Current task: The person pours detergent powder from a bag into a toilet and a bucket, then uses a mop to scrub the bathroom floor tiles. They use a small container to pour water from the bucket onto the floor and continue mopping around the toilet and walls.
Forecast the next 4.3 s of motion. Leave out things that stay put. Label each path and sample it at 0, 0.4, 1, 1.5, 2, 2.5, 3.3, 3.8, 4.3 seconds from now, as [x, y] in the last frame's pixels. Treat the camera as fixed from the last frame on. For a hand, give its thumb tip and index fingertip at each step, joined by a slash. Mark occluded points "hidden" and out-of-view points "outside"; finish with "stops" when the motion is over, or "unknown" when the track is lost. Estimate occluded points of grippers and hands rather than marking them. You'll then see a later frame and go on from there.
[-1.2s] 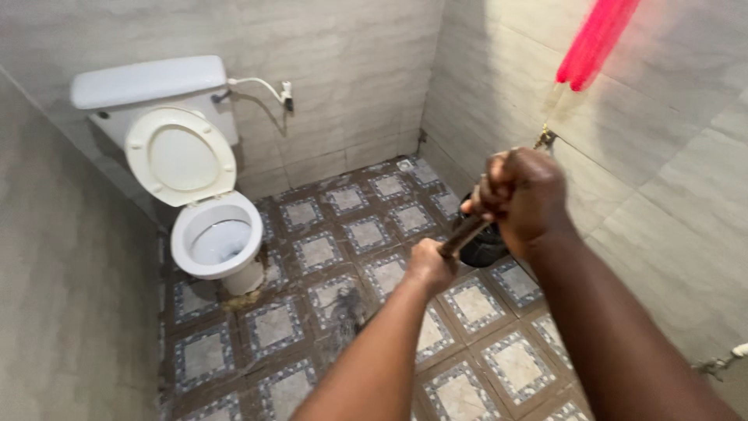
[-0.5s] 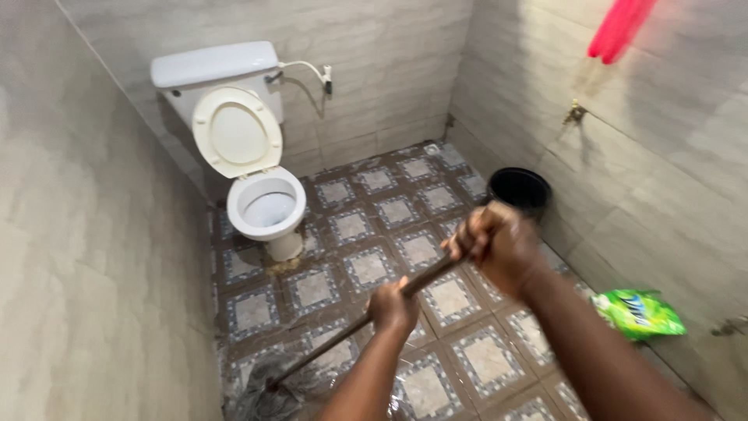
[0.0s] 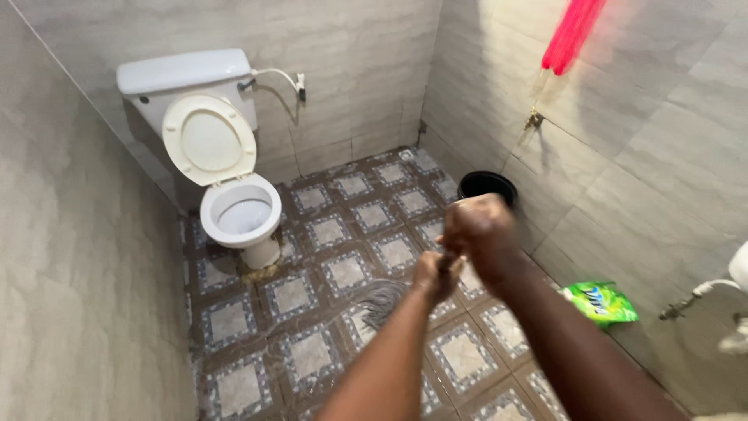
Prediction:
wooden-handled string mop: [442, 267] [505, 241] [623, 189] [701, 162] [648, 176] [665, 134] [694, 107] [675, 123] [649, 149]
left hand: [461, 261]/[453, 270] [508, 242]/[498, 250] [600, 197]/[599, 209] [671, 182]/[661, 194] [622, 186]/[615, 205] [663, 144]/[657, 151] [704, 97]/[694, 107] [691, 117]/[671, 110] [679, 156]/[670, 128]
right hand: [455, 212]/[460, 239] [576, 130]/[590, 146] [717, 103]/[735, 112] outside [711, 104]/[724, 116] [737, 60]/[736, 80] [741, 38]/[733, 57] [707, 71]/[702, 85] [689, 168]/[669, 178]

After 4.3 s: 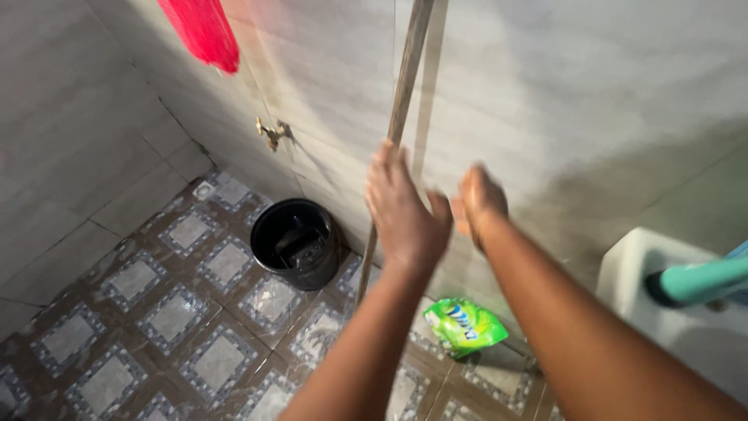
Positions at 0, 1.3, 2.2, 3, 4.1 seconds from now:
wooden-handled string mop: [380, 193] [380, 193] [380, 193] [380, 193] [389, 167]
green Viva detergent bag: [465, 326] [456, 341] [452, 259] outside outside
left hand: [432, 192]/[397, 146] [423, 330]/[425, 302] [425, 217]/[403, 179] outside/[737, 272] [450, 139]/[414, 105]
right hand: [473, 167]/[457, 185] [462, 338]/[476, 335] [493, 240]/[501, 233] outside [502, 97]/[523, 102]

